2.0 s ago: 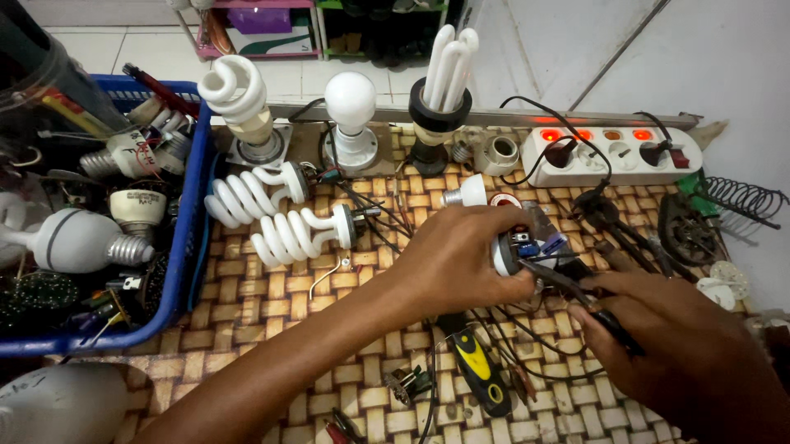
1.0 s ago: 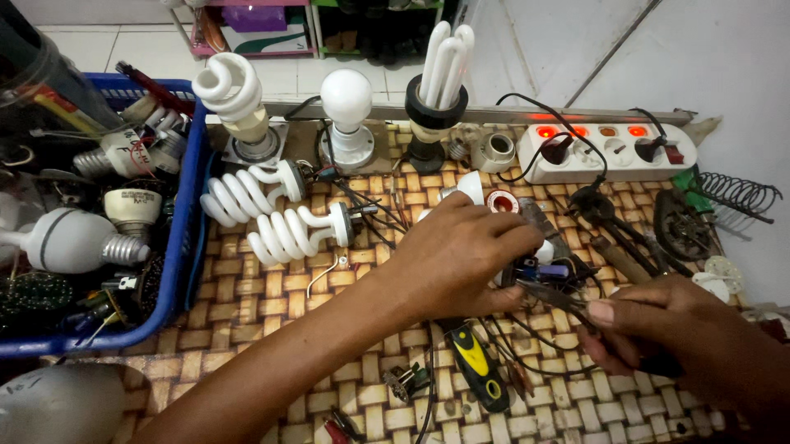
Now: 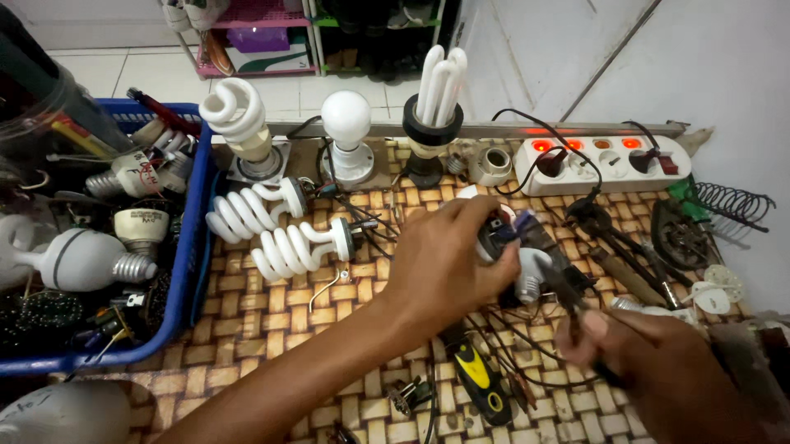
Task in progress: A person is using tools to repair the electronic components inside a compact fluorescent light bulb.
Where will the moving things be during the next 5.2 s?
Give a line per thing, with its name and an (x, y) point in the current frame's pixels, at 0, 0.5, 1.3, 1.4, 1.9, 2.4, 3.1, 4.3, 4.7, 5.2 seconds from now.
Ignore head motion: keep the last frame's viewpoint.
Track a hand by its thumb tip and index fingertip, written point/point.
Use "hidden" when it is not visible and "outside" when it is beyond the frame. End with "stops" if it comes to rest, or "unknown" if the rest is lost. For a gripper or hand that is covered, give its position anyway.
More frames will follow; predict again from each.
opened spiral fluorescent bulb with circuit board: (495, 237) (506, 258) (507, 258) (506, 258) (508, 259) (506, 260) (508, 260) (499, 253) (509, 270) (501, 259)
black-handled pliers: (573, 302) (581, 302) (586, 309) (588, 310) (587, 315) (583, 315) (579, 302) (578, 309) (571, 284) (586, 302)
left hand: (513, 245)/(499, 211) (522, 274)/(521, 233) (522, 271)/(521, 232) (524, 272)/(525, 231) (524, 273)/(525, 228) (522, 275)/(521, 231) (523, 268)/(516, 232) (517, 264)/(509, 227) (524, 277)/(516, 251) (520, 274)/(508, 249)
right hand: (588, 320)/(593, 356) (579, 324)/(589, 309) (583, 335)/(586, 317) (587, 331)/(591, 321) (582, 332)/(588, 306) (582, 329)/(593, 320) (578, 324)/(585, 315) (571, 327)/(585, 314) (565, 309)/(586, 303) (585, 325)/(595, 321)

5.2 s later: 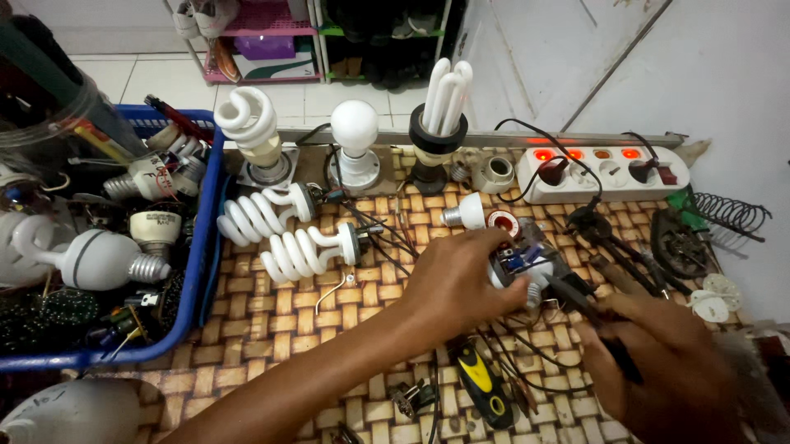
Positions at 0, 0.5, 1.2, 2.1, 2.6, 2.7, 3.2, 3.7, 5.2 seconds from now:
opened spiral fluorescent bulb with circuit board: (505, 266) (527, 282) (523, 273) (527, 277) (533, 265) (531, 265) (542, 276) (531, 281) (515, 269)
black-handled pliers: (588, 310) (582, 291) (574, 279) (610, 249) (612, 258) (618, 248) (617, 263) (635, 317) (573, 298)
left hand: (524, 281)/(511, 257) (564, 323)/(557, 258) (539, 300)/(541, 240) (554, 287)/(561, 226) (569, 316)/(550, 232) (566, 313)/(536, 234) (581, 316)/(562, 238) (565, 296)/(553, 244) (536, 284)/(529, 235)
right hand: (586, 332)/(596, 328) (540, 314)/(564, 286) (542, 292)/(552, 281) (569, 281)/(575, 265) (574, 288)/(571, 297) (577, 283)/(573, 290) (572, 296)/(574, 300) (620, 336)/(605, 301) (566, 315)/(587, 318)

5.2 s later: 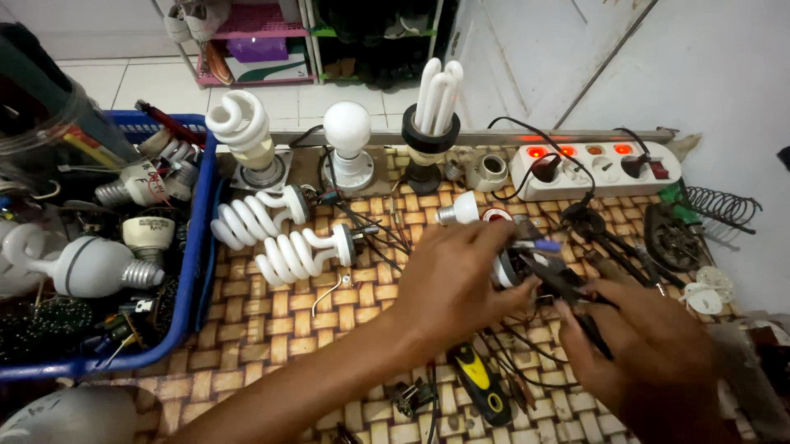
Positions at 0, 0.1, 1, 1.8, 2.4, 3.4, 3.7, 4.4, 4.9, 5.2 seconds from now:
opened spiral fluorescent bulb with circuit board: (511, 266) (503, 252) (446, 198) (453, 211) (455, 212) (457, 217) stops
black-handled pliers: (569, 294) (565, 282) (512, 220) (514, 226) (515, 230) (520, 237) (520, 240) (519, 240) (519, 228) (514, 223)
left hand: (532, 281)/(524, 232) (523, 269)/(508, 228) (462, 214)/(446, 166) (468, 225)/(453, 178) (470, 232)/(454, 179) (476, 237)/(464, 186) (475, 243)/(467, 192) (480, 241)/(471, 196) (476, 235)/(462, 202) (477, 238)/(458, 201)
right hand: (562, 311)/(583, 313) (556, 298)/(576, 305) (509, 240)/(511, 212) (512, 247)/(517, 226) (516, 250)/(516, 228) (520, 252)/(523, 234) (519, 254)/(523, 244) (519, 253)/(532, 248) (521, 243)/(529, 237) (512, 236)/(521, 228)

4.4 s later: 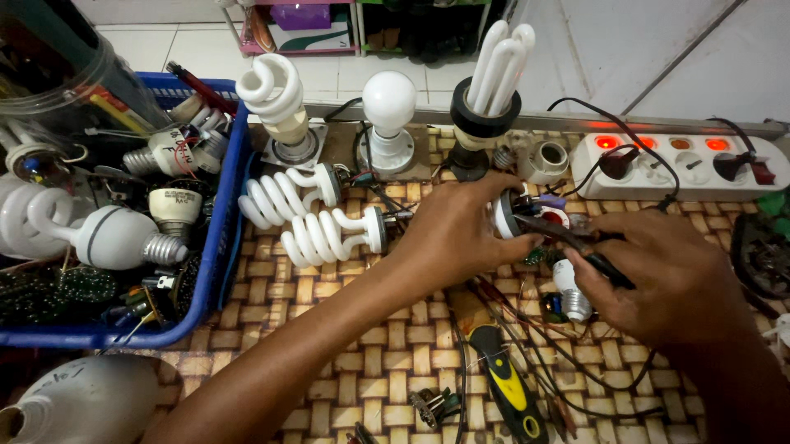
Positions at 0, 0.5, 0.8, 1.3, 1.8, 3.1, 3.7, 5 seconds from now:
black-handled pliers: (576, 243) (579, 230) (575, 224) (570, 232) (574, 235) (570, 232) (560, 235) (557, 231)
left hand: (531, 241)/(524, 188) (527, 234)/(512, 193) (526, 237)/(507, 192) (526, 244)/(503, 200) (534, 238)/(520, 194) (531, 229)/(521, 181) (524, 228)/(514, 180) (523, 222)/(513, 172)
right hand: (575, 258)/(592, 254) (579, 247)/(591, 242) (570, 239)/(582, 230) (568, 241)/(591, 249) (572, 248)/(596, 250) (565, 246)/(589, 253) (557, 247)/(574, 256) (557, 247)/(570, 249)

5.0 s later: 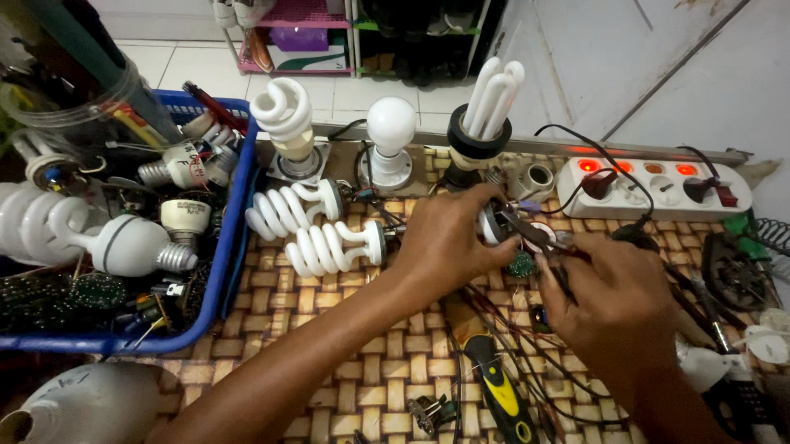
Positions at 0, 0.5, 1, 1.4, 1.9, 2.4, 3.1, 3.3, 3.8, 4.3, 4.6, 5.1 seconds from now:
opened spiral fluorescent bulb with circuit board: (495, 222) (510, 236) (519, 248) (520, 250) (506, 228) (500, 223) (499, 218) stops
black-handled pliers: (547, 247) (588, 242) (567, 243) (565, 239) (592, 243) (567, 246) (564, 246) (565, 245) (561, 245) stops
left hand: (515, 238)/(506, 192) (532, 258)/(522, 205) (533, 270)/(531, 218) (534, 268)/(529, 220) (540, 247)/(519, 212) (531, 240)/(514, 206) (526, 237)/(511, 195) stops
right hand: (547, 262)/(559, 263) (554, 254)/(566, 242) (540, 256)/(551, 244) (546, 253)/(550, 249) (582, 250)/(591, 244) (561, 254)/(575, 250) (559, 255)/(574, 256) (560, 255)/(573, 254) (556, 253)/(571, 255) (558, 254)/(572, 248) (558, 252)/(571, 247) (555, 253)/(571, 257)

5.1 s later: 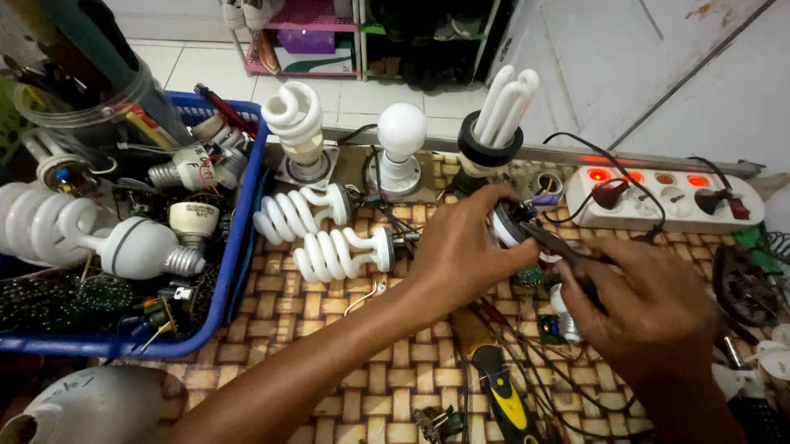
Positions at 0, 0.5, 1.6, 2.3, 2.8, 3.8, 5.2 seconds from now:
opened spiral fluorescent bulb with circuit board: (509, 224) (514, 227) (513, 226) (515, 236) (520, 251) (516, 244) (516, 238)
black-handled pliers: (568, 253) (577, 262) (571, 262) (598, 256) (534, 248) (582, 256) (567, 275)
left hand: (532, 244)/(522, 202) (535, 245)/(525, 204) (533, 239)/(521, 186) (543, 258)/(535, 224) (538, 279)/(542, 239) (536, 267)/(516, 235) (516, 253)/(522, 202)
right hand: (564, 263)/(580, 267) (570, 268)/(590, 276) (565, 272)/(591, 285) (590, 264)/(601, 265) (551, 269)/(555, 249) (568, 261)/(584, 256) (575, 278)/(591, 329)

